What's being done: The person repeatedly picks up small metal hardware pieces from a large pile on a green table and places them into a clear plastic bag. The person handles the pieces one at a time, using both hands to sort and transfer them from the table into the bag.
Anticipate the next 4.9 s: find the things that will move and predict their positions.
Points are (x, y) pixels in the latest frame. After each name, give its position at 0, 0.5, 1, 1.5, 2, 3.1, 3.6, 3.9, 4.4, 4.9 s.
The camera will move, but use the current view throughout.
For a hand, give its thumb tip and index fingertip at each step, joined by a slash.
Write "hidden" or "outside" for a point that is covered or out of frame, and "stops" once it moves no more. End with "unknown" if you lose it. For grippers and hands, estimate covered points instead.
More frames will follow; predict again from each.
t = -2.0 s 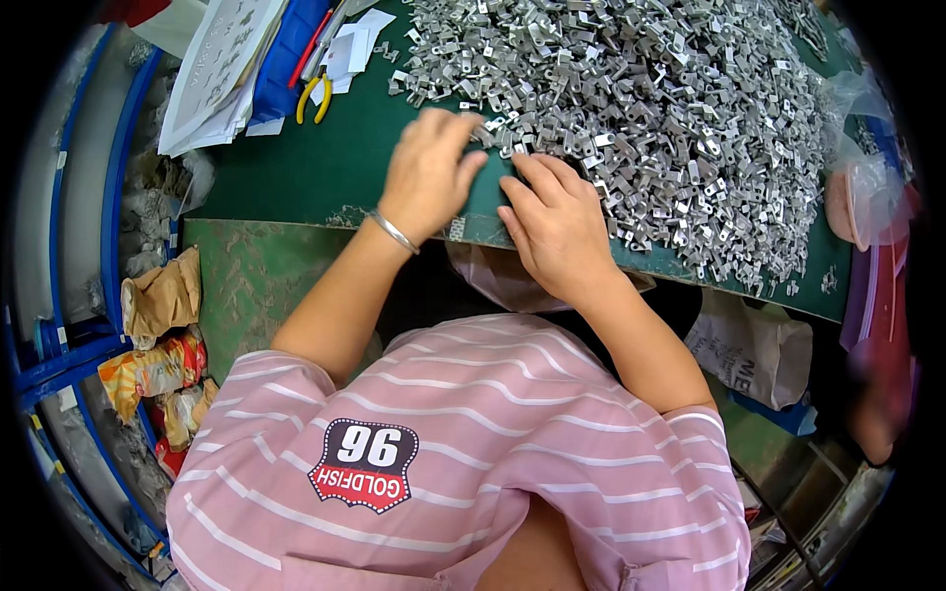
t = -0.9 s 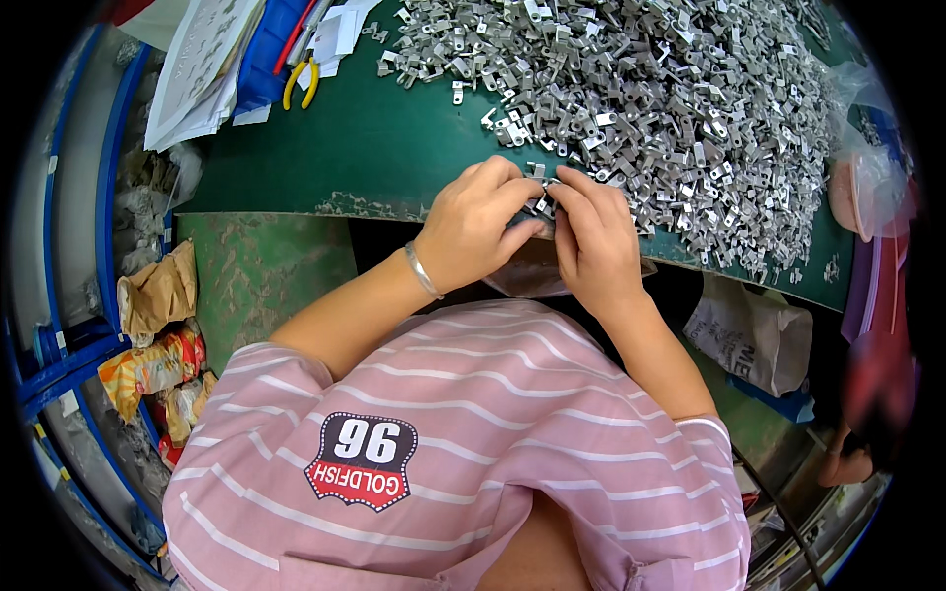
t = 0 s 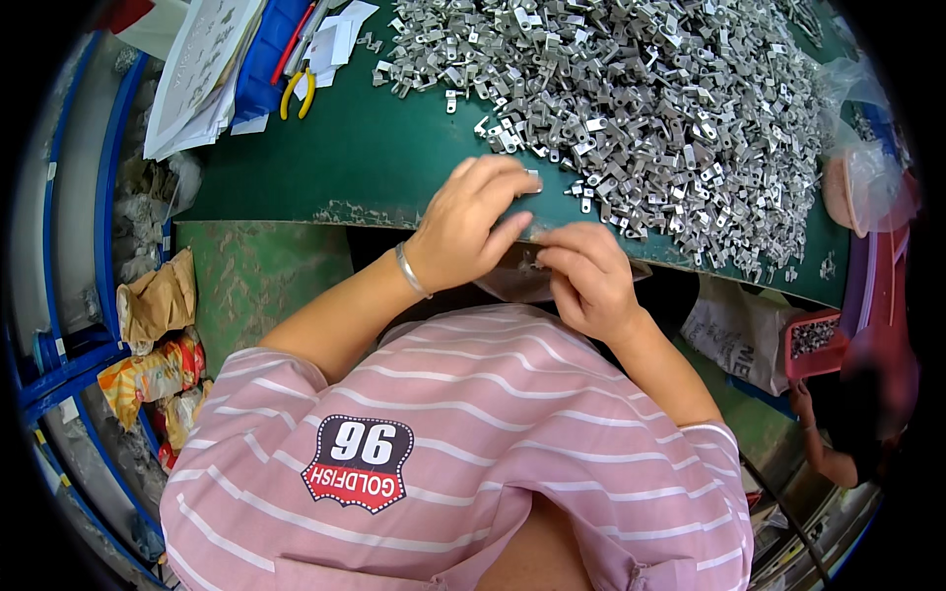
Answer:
left hand: (525, 216)/(530, 194) (516, 246)/(510, 238) (502, 201)/(516, 171) (502, 196)/(510, 182) (532, 240)/(542, 207) (543, 220)/(544, 198) (551, 228)/(572, 199) (548, 233)/(556, 210) (527, 257)/(536, 248) (551, 248)/(555, 228)
right hand: (556, 268)/(546, 250) (543, 246)/(530, 225) (530, 225)/(512, 184) (551, 221)/(542, 194) (571, 224)/(571, 204) (619, 240)/(636, 213) (574, 254)/(564, 235) (593, 245)/(600, 231) (602, 250)/(605, 236) (579, 240)/(576, 217)

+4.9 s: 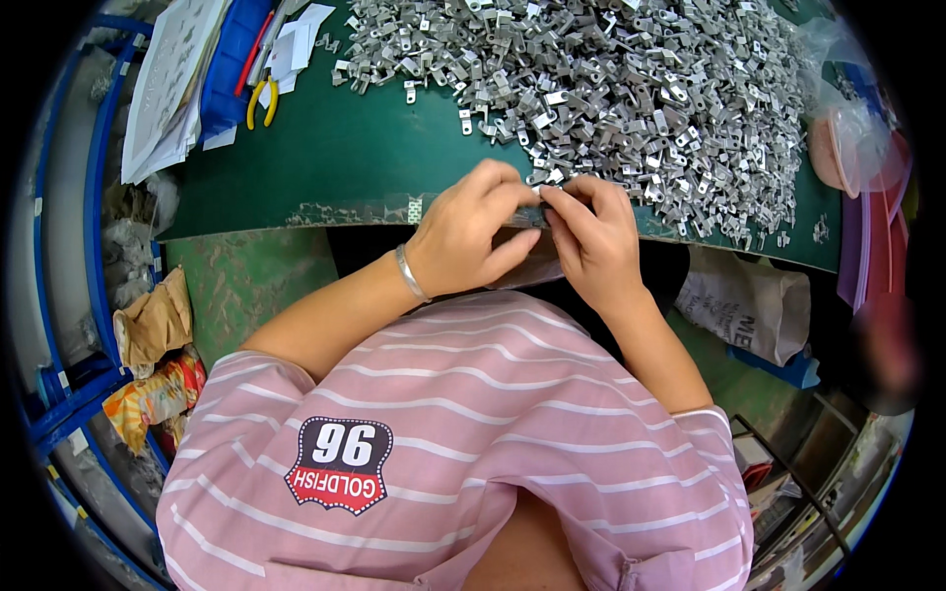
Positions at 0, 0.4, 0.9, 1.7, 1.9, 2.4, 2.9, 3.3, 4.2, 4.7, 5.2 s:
left hand: (527, 230)/(529, 208) (512, 245)/(528, 218) (519, 203)/(520, 183) (523, 209)/(522, 189) (513, 238)/(503, 220) (536, 227)/(548, 196) (516, 215)/(527, 201) (530, 204)/(533, 179) (519, 182)/(528, 159) (513, 240)/(519, 233) (537, 138)/(541, 91)
right hand: (557, 219)/(551, 196) (556, 262)/(551, 247) (565, 207)/(565, 191) (567, 222)/(569, 204) (549, 261)/(545, 242) (571, 238)/(567, 218) (579, 231)/(562, 198) (559, 195)/(560, 164) (584, 200)/(588, 189) (589, 205)/(581, 180) (563, 164)/(554, 127)

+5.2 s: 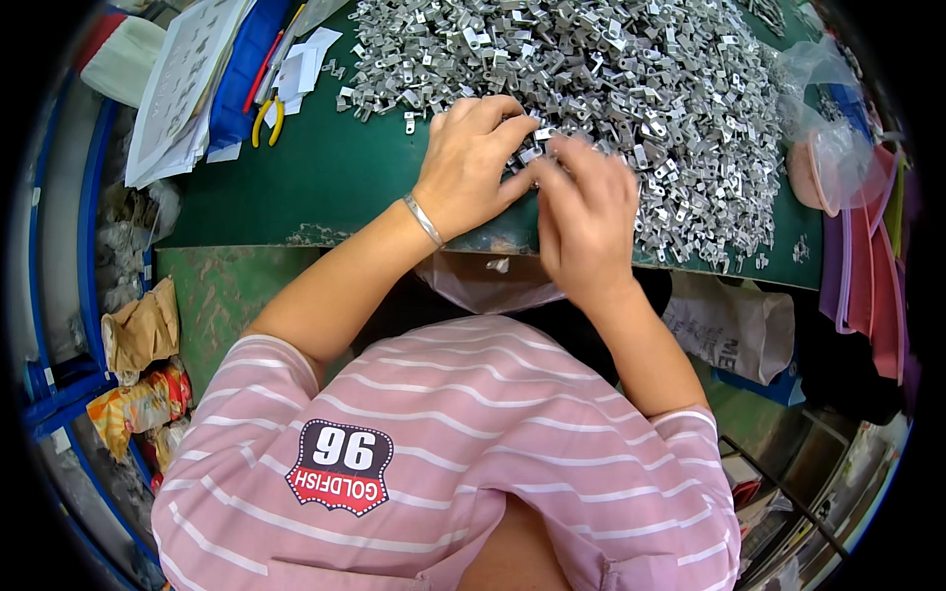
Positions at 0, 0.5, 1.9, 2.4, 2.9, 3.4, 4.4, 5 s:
small metal bracket: hidden hidden (560, 220) (546, 217) (516, 271) hidden hidden hidden
small metal bracket: hidden hidden (492, 229) (493, 225) (494, 268) hidden hidden hidden
left hand: (526, 170)/(531, 127) (494, 197)/(499, 189) (479, 227)/(482, 213) (480, 229)/(483, 220) (481, 255)/(492, 252) (492, 241)/(493, 230) (486, 218)/(493, 198) (497, 269)/(499, 255)
right hand: (549, 196)/(542, 161) (538, 234)/(514, 208) (573, 225)/(569, 216) (559, 233)/(558, 222) (556, 271)/(549, 265) (541, 275)/(546, 261) (515, 226)/(515, 206) (516, 200)/(507, 168)

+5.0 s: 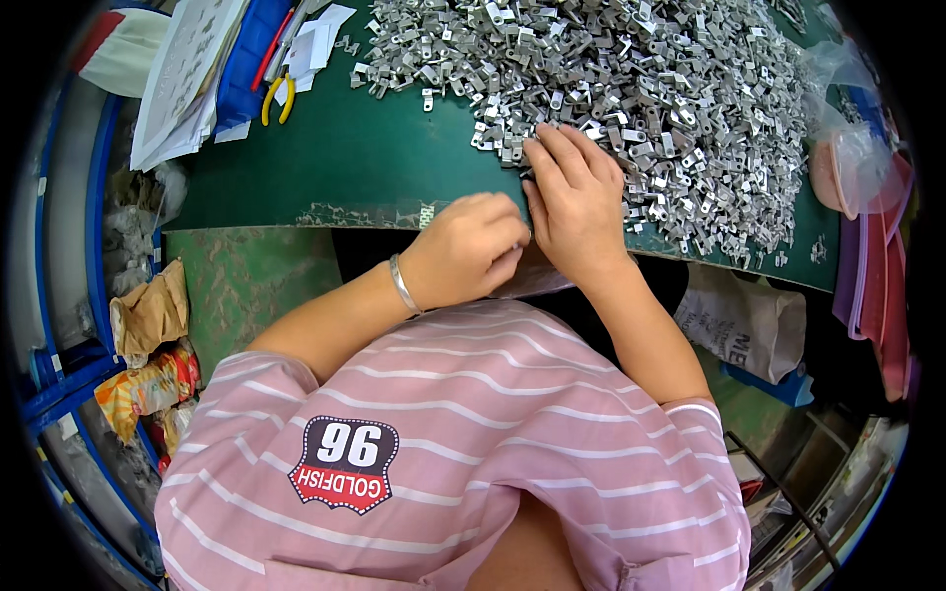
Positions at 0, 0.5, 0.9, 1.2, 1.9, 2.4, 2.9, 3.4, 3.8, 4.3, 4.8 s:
small metal bracket: hidden hidden (498, 203) (521, 197) (513, 208) (504, 201) outside hidden hidden hidden hidden
small metal bracket: hidden (583, 194) (561, 199) (569, 200) (570, 194) (571, 234) hidden hidden hidden hidden hidden
small metal bracket: hidden hidden hidden hidden hidden hidden hidden hidden (520, 177) (541, 213) hidden
small metal bracket: hidden hidden hidden hidden hidden hidden hidden hidden (570, 194) (572, 222) hidden
left hand: (516, 254)/(518, 239) (509, 208)/(513, 188) (503, 207)/(508, 188) (510, 201)/(506, 194) (497, 214)/(505, 199) (492, 206)/(505, 191) outside (520, 92)/(526, 88) (520, 182)/(522, 169) (522, 210)/(531, 201) (526, 216)/(531, 195)
right hand: (537, 183)/(529, 150) (586, 220)/(593, 191) (562, 212)/(565, 183) (580, 212)/(581, 202) (576, 212)/(580, 205) (584, 227)/(577, 220) (570, 239)/(567, 230) (614, 224)/(617, 212) (579, 208)/(586, 193) (586, 233)/(592, 222) (586, 204)/(583, 188)

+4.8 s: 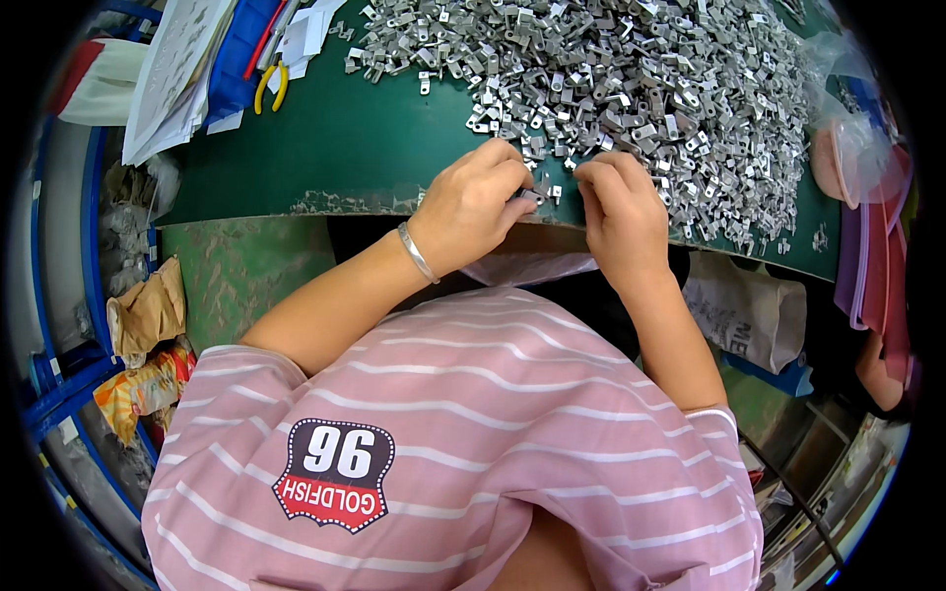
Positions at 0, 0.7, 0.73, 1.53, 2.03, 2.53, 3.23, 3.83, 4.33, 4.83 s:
small metal bracket: hidden hidden hidden hidden hidden (526, 160) (534, 221) hidden hidden hidden
small metal bracket: hidden hidden hidden hidden hidden (544, 156) (563, 210) hidden hidden hidden
left hand: (525, 199)/(530, 177) (533, 206)/(542, 188) (536, 203)/(544, 185) (518, 216)/(535, 194) (508, 190)/(509, 176) (494, 232)/(510, 236) (519, 231)/(531, 212) (500, 178)/(519, 146) (495, 180)/(500, 168) (520, 213)/(516, 189)
right hand: (586, 187)/(583, 170) (563, 203)/(571, 191) (567, 203)/(574, 191) (580, 201)/(583, 190) (565, 192)/(560, 175) (568, 195)/(555, 180) (572, 216)/(564, 190) (542, 197)/(520, 164) (553, 205)/(555, 185) (554, 185)/(551, 171)

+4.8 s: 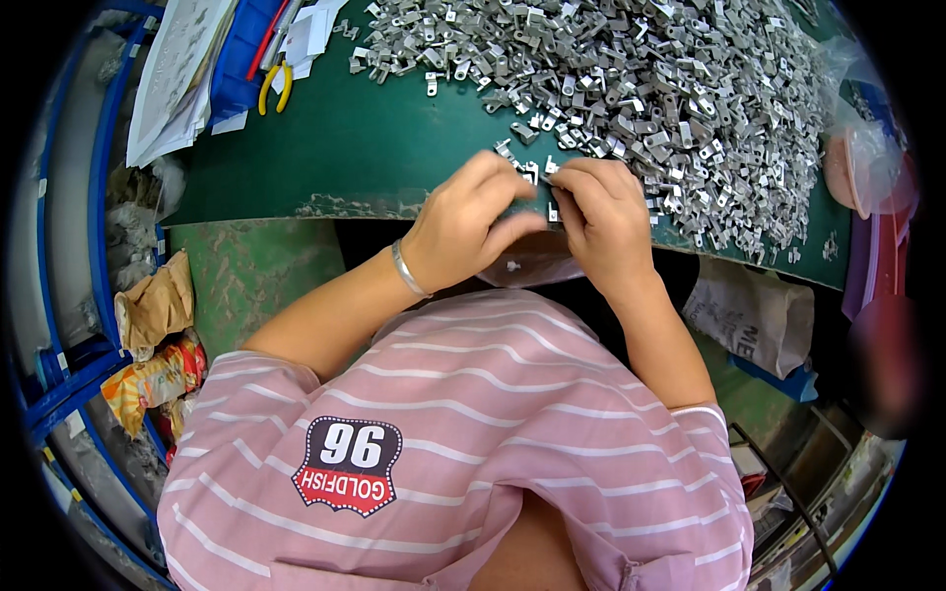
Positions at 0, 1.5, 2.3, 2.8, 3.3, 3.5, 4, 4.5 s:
small metal bracket: hidden (505, 150) (504, 228) hidden hidden hidden hidden hidden
left hand: (529, 219)/(526, 195) (495, 218)/(505, 204) (493, 232)/(503, 222) (518, 152)/(527, 133) (524, 239)/(536, 213) (509, 174)/(520, 138) (506, 64)/(511, 36) (531, 50)/(529, 8)
right hand: (565, 191)/(562, 177) (560, 216)/(554, 192) (548, 216)/(546, 182) (557, 218)/(551, 205) (557, 265)/(549, 245) (604, 233)/(606, 217) (553, 125)/(548, 82) (516, 68)/outside

